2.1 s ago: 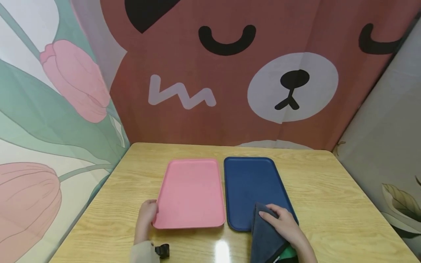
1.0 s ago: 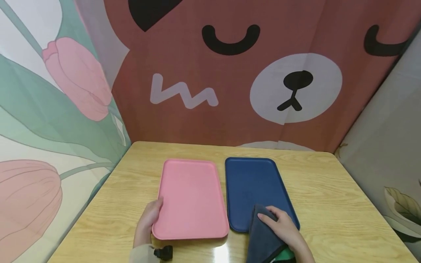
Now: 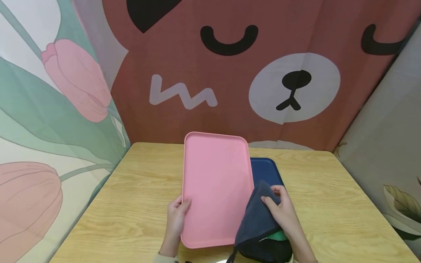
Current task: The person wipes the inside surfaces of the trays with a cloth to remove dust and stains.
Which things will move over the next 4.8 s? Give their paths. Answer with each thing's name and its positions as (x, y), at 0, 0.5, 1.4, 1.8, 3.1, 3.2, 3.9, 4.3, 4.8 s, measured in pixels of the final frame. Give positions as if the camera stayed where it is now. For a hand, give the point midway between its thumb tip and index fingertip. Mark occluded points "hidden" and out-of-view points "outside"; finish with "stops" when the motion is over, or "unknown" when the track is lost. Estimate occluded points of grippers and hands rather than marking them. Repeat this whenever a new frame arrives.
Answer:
pink plastic tray: (216, 188) (235, 196) (257, 216) (260, 217) (257, 214) (255, 213) (249, 208) (246, 206) (246, 205)
gray and green cloth: (262, 224) (254, 212) (250, 194) (252, 194) (266, 195) (267, 196) (278, 202) (282, 203) (277, 204)
left hand: (192, 197) (209, 203) (228, 220) (231, 220) (229, 221) (228, 220) (223, 217) stops
right hand: (268, 193) (257, 178) (252, 158) (253, 159) (271, 162) (273, 163) (287, 170) (292, 173) (284, 171)

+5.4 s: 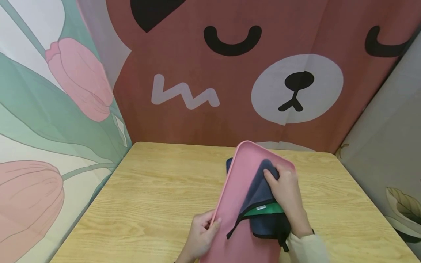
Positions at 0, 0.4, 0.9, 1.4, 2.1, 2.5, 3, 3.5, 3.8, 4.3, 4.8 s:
pink plastic tray: (251, 207) (253, 209) (254, 209) (252, 207) (245, 200) (243, 199) (241, 199) stops
gray and green cloth: (264, 202) (256, 202) (246, 203) (245, 202) (254, 207) (260, 207) (267, 208) (270, 208) (268, 208) (263, 208) (254, 209)
left hand: (224, 217) (227, 219) (228, 217) (227, 216) (220, 213) (217, 213) (216, 212) stops
right hand: (269, 170) (259, 169) (245, 170) (245, 169) (256, 172) (264, 173) (271, 174) (275, 176) (272, 176) (269, 175) (258, 175)

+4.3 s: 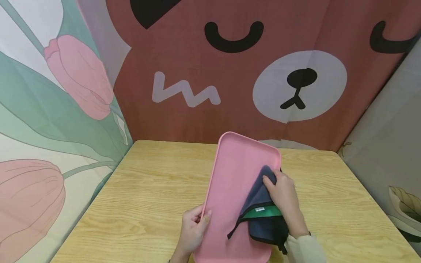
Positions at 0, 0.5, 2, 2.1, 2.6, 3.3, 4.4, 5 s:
pink plastic tray: (238, 198) (240, 198) (241, 196) (241, 196) (240, 195) (240, 193) (232, 192) (230, 191)
gray and green cloth: (264, 207) (255, 208) (229, 219) (229, 219) (228, 218) (232, 219) (249, 215) (256, 214)
left hand: (214, 209) (216, 208) (218, 209) (218, 209) (215, 205) (215, 207) (209, 202) (206, 202)
right hand: (271, 174) (259, 174) (217, 185) (217, 185) (217, 183) (226, 181) (246, 180) (258, 179)

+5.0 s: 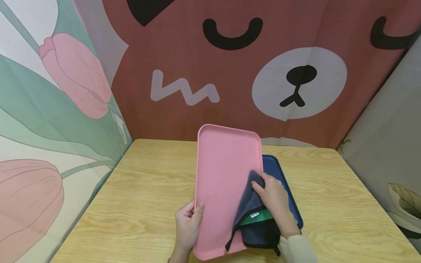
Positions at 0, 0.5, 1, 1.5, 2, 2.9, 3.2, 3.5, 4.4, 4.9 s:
gray and green cloth: (256, 213) (256, 213) (255, 215) (251, 217) (241, 222) (225, 230) (221, 234) (222, 234) (222, 233) (226, 231)
right hand: (258, 178) (259, 178) (259, 181) (251, 183) (238, 188) (219, 197) (213, 201) (211, 202) (212, 202) (219, 197)

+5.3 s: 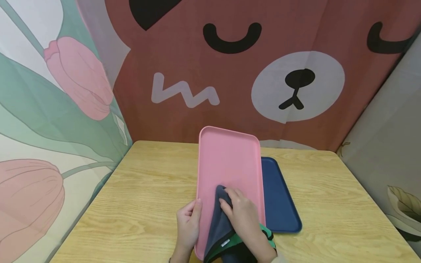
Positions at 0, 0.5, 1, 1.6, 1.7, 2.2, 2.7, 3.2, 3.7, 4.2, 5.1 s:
pink plastic tray: (230, 190) (228, 190) (227, 190) (223, 189) (223, 188) (222, 186) (223, 184) (221, 182) stops
gray and green cloth: (230, 230) (237, 228) (247, 227) (253, 225) (254, 224) (252, 223) (249, 223) (241, 224) (235, 227) (229, 231) (221, 237)
left hand: (205, 200) (204, 201) (202, 200) (199, 199) (199, 199) (199, 197) (200, 195) (198, 193) (199, 194) (202, 193) (198, 199)
right hand: (225, 196) (234, 195) (245, 193) (252, 191) (252, 190) (251, 189) (246, 190) (235, 191) (227, 195) (218, 199) (202, 215)

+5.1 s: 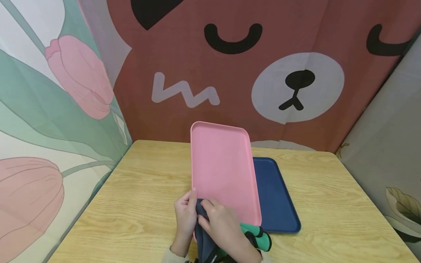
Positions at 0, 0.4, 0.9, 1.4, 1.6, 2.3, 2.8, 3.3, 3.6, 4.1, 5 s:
pink plastic tray: (224, 180) (223, 180) (218, 182) (219, 181) (219, 180) (216, 181) (214, 182) (214, 184) (211, 186) (213, 187) (218, 187)
gray and green cloth: (220, 237) (221, 241) (223, 245) (229, 244) (233, 243) (248, 240) (259, 237) (260, 237) (263, 234) (284, 231) (290, 232)
left hand: (198, 198) (194, 200) (190, 198) (190, 198) (191, 197) (190, 196) (190, 193) (192, 192) (189, 196) (187, 195) (194, 187)
right hand: (201, 214) (202, 226) (203, 236) (208, 233) (213, 229) (232, 220) (245, 211) (247, 209) (250, 208) (279, 201) (287, 202)

